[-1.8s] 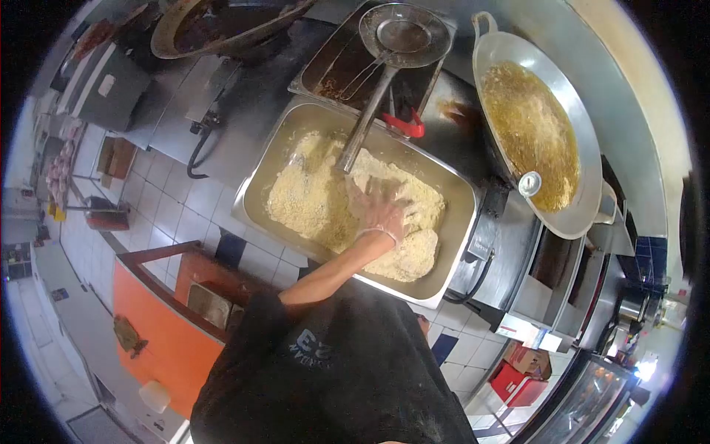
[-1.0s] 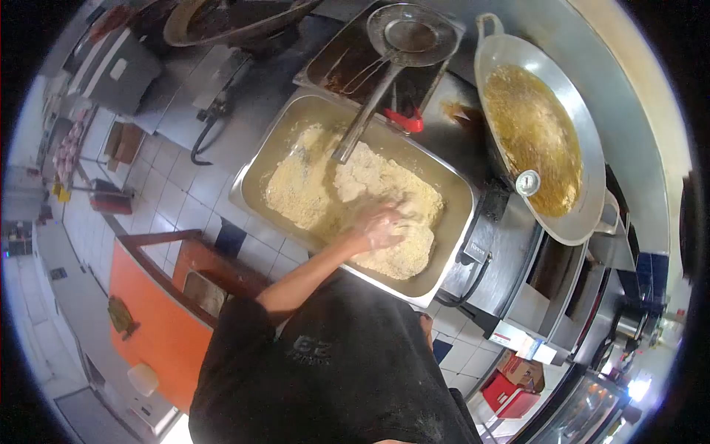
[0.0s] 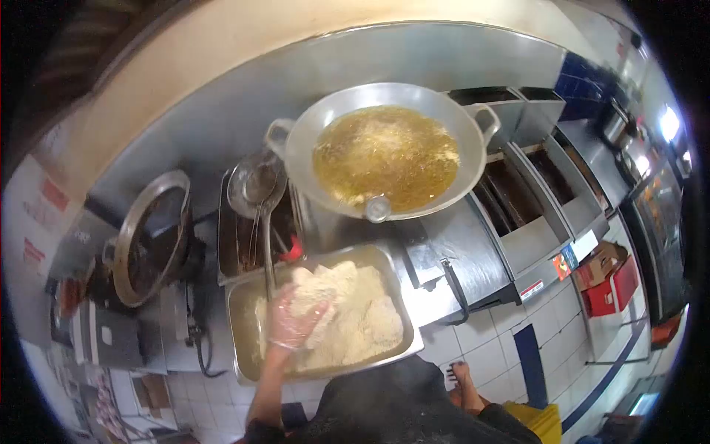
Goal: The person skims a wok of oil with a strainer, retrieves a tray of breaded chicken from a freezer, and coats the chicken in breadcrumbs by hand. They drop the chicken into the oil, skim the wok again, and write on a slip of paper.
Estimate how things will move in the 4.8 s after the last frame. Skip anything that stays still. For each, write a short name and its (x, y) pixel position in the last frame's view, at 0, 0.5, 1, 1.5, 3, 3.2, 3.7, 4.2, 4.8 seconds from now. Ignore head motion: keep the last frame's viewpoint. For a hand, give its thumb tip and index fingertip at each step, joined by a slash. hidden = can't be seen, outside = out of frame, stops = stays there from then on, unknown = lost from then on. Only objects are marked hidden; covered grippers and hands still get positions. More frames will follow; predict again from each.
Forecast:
breaded chicken fillet: (318, 295) (407, 163) (414, 169) (414, 169) (414, 169) (414, 169) (414, 169) (414, 169) hidden
breaded chicken fillet: hidden hidden hidden (305, 301) hidden hidden (305, 309) (312, 310) (325, 306)
left hand: (327, 302)/(312, 286) (419, 163)/(397, 149) (342, 183)/(337, 154) (298, 289)/(291, 298) (325, 330)/(313, 309) (321, 335)/(318, 316) (306, 316)/(294, 310) (307, 317)/(298, 310) (321, 303)/(317, 284)
right hand: (452, 361)/(448, 362) (447, 380)/(442, 381) (449, 386)/(444, 388) (447, 295)/(438, 304) (434, 284)/(430, 292) (441, 295)/(435, 302) (446, 310)/(442, 314) (444, 317)/(441, 321) (451, 323)/(447, 325)

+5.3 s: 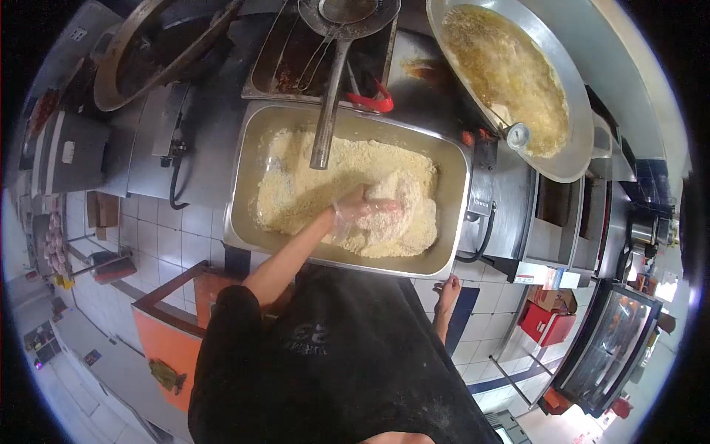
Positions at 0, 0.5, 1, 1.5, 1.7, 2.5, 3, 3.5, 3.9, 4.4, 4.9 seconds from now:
breaded chicken fillet: (390, 208) (411, 226) (361, 202) (412, 193) (522, 125) (563, 77) (545, 77) (545, 77) (545, 77) hidden hidden
left hand: (396, 208)/(383, 183) (420, 228)/(412, 194) (388, 228)/(371, 194) (434, 217)/(421, 169) (551, 167)/(538, 103) (563, 84)/(559, 61) unknown
right hand: (451, 271)/(446, 271) (447, 270)/(442, 271) (445, 276)/(441, 273) (436, 295)/(432, 293) (428, 303)/(425, 300) (416, 299)/(413, 299) (417, 307)/(414, 308) (338, 267)/(353, 247) (369, 198)/(371, 195) (404, 227)/(405, 206) (499, 337)/(501, 334)

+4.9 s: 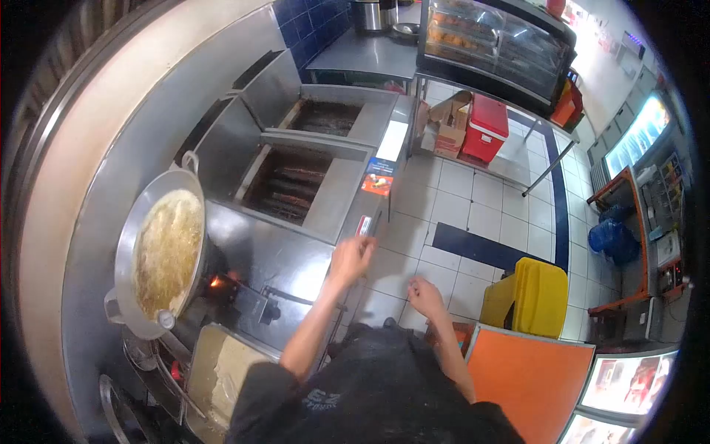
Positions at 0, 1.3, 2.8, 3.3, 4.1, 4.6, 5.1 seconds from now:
white paper slip: (392, 141) (383, 137) (253, 381) (277, 366) outside outside outside
blue and orange leaflet: (379, 175) (377, 171) (248, 399) (279, 394) outside outside hidden
clear ballpoint pen: hidden (358, 157) (274, 411) (290, 386) outside outside outside
left hand: (371, 243)/(369, 239) (362, 168)/(363, 168) (253, 390)/(259, 404) (271, 376)/(279, 381) outside outside outside
right hand: (410, 288)/(410, 281) (387, 144)/(389, 142) (235, 379)/(232, 375) (219, 352)/(213, 355) outside (91, 403)/(85, 400) (90, 394)/(80, 390)

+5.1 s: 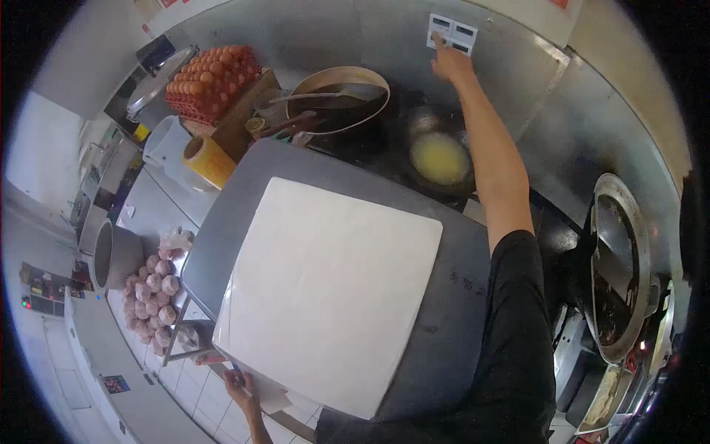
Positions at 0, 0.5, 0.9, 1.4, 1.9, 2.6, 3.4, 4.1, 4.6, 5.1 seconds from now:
white paper slip: (270, 394) (271, 400) (272, 400) (193, 370) (353, 386) (377, 402) (379, 380) (373, 373) (374, 373) (365, 380)
blue and orange leaflet: hidden hidden hidden (205, 358) (382, 315) (393, 355) stops
clear ballpoint pen: (241, 380) (242, 389) (242, 388) (174, 388) (312, 349) (321, 390) (324, 366) (318, 365) (318, 369) (321, 371)
left hand: (244, 369)/(240, 375) (246, 376)/(241, 382) (246, 374)/(240, 380) (175, 366)/(174, 377) (352, 355)/(340, 342) (373, 407)/(375, 399) (364, 382)/(354, 379) (363, 377)/(351, 373) (364, 380)/(353, 376) (367, 384)/(353, 378)
right hand: (434, 58)/(436, 30) (428, 54)/(431, 26) (429, 52)/(431, 25) (400, 61)/(400, 48) (425, 375)/(443, 324) (418, 411)/(422, 397) (392, 407)/(398, 393) stops

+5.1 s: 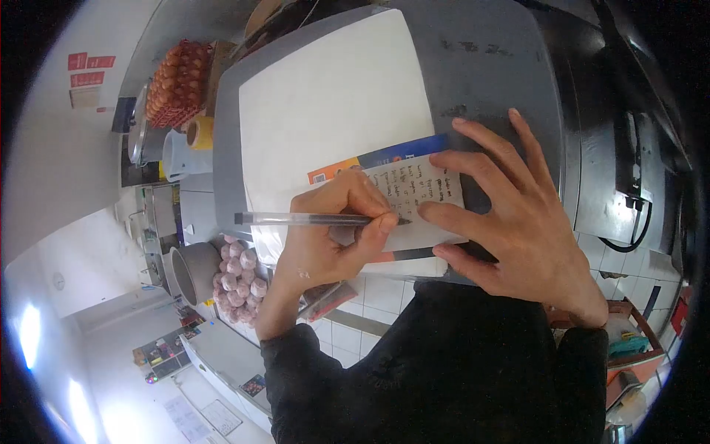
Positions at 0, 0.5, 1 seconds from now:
white paper slip: (392, 217) (372, 228) (633, 320)
blue and orange leaflet: (395, 154) (375, 170) (588, 343)
clear ballpoint pen: (321, 220) (241, 287) outside
left hand: (393, 219)/(373, 217) (233, 288)/(239, 268) outside/(477, 415)

